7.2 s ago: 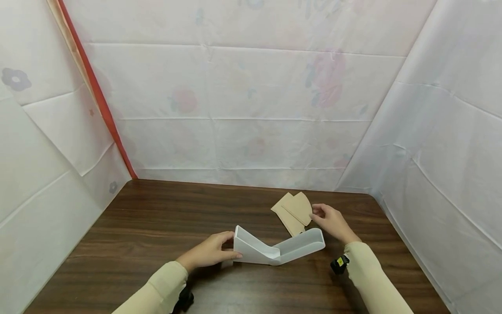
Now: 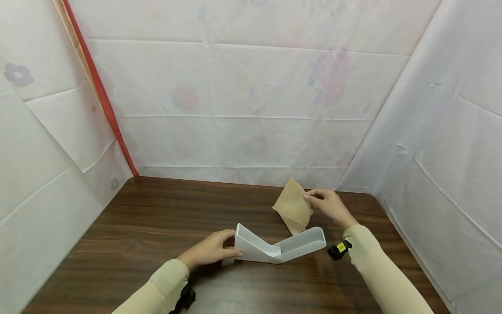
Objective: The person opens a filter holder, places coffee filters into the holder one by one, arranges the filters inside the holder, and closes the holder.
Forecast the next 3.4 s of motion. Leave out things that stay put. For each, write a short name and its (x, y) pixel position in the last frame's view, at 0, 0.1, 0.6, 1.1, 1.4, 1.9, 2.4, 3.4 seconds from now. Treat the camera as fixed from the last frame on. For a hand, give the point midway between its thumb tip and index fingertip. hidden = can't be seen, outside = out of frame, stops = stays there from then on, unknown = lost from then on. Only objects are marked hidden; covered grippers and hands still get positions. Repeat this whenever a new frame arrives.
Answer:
brown paper coffee filter: hidden (293, 202) (290, 201) (285, 206) (281, 210) (275, 216) (268, 224) (260, 233)

